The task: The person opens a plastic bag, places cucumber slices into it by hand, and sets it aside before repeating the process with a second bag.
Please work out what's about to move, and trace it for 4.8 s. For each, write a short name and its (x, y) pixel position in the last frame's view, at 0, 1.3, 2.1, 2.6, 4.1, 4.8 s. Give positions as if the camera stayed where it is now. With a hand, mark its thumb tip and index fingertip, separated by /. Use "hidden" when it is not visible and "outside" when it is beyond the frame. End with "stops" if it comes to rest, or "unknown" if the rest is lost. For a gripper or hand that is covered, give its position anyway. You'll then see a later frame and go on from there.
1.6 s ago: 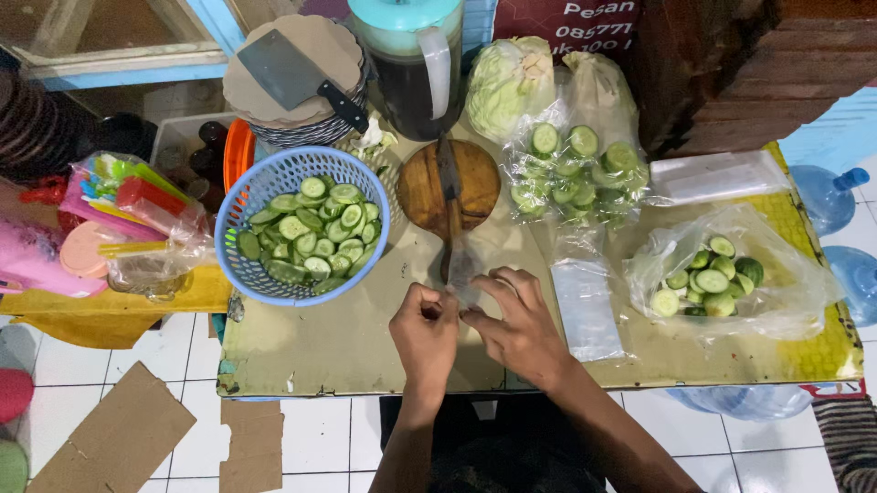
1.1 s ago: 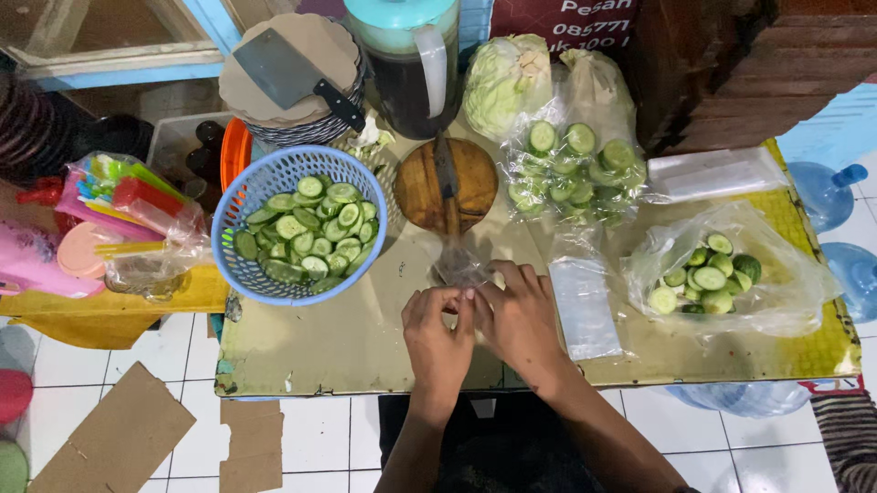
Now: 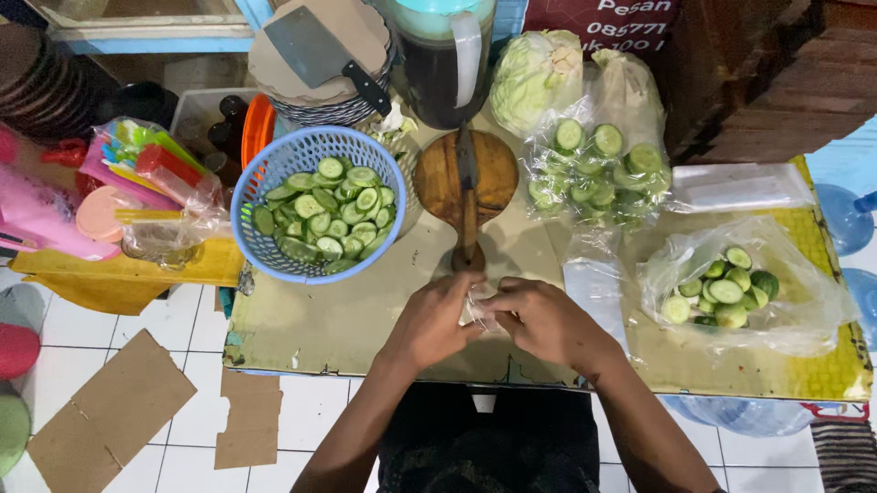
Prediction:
small clear plastic bag: (478, 308) (463, 339) (378, 337) (374, 333) (375, 341) (385, 328)
left hand: (489, 328)/(482, 275) (487, 380)/(480, 328) (400, 353)/(382, 338) (397, 353)/(382, 337) (400, 349)/(384, 341) (409, 343)/(401, 326)
right hand: (492, 319)/(475, 303) (481, 357)/(472, 339) (347, 192)/(346, 180) (360, 184)/(350, 173) (356, 186)/(335, 173) (350, 197)/(348, 181)

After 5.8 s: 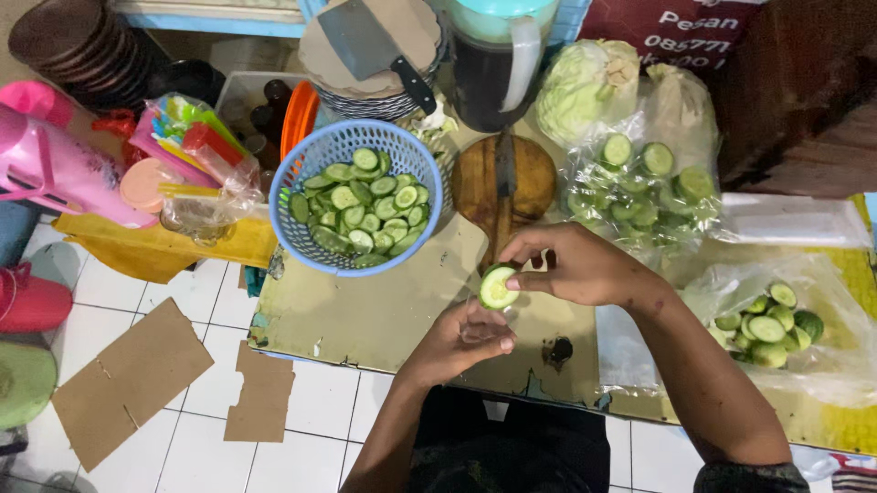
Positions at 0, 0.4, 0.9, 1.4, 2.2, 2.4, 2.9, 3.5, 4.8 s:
small clear plastic bag: (482, 326) (492, 331) (488, 342) (482, 341) (476, 320) (471, 320) (484, 298) (483, 291) (552, 278)
small stack of cucumber slices: (499, 286) (511, 288) (505, 293) (502, 294) (481, 303) (473, 307) (484, 284) (480, 292) (547, 304)
left hand: (507, 344)/(503, 323) (516, 347)/(512, 320) (513, 333)/(513, 312) (483, 298)/(506, 309) (474, 275)/(498, 285) (464, 269)/(490, 273) (497, 302)/(499, 276) (497, 301)/(498, 277) (551, 300)/(551, 293)
right hand: (511, 288)/(502, 264) (521, 286)/(513, 265) (514, 295)/(513, 274) (513, 292)/(510, 273) (491, 291)/(486, 283) (482, 307)/(480, 291) (499, 271)/(500, 263) (502, 276)/(500, 269) (553, 317)/(554, 292)

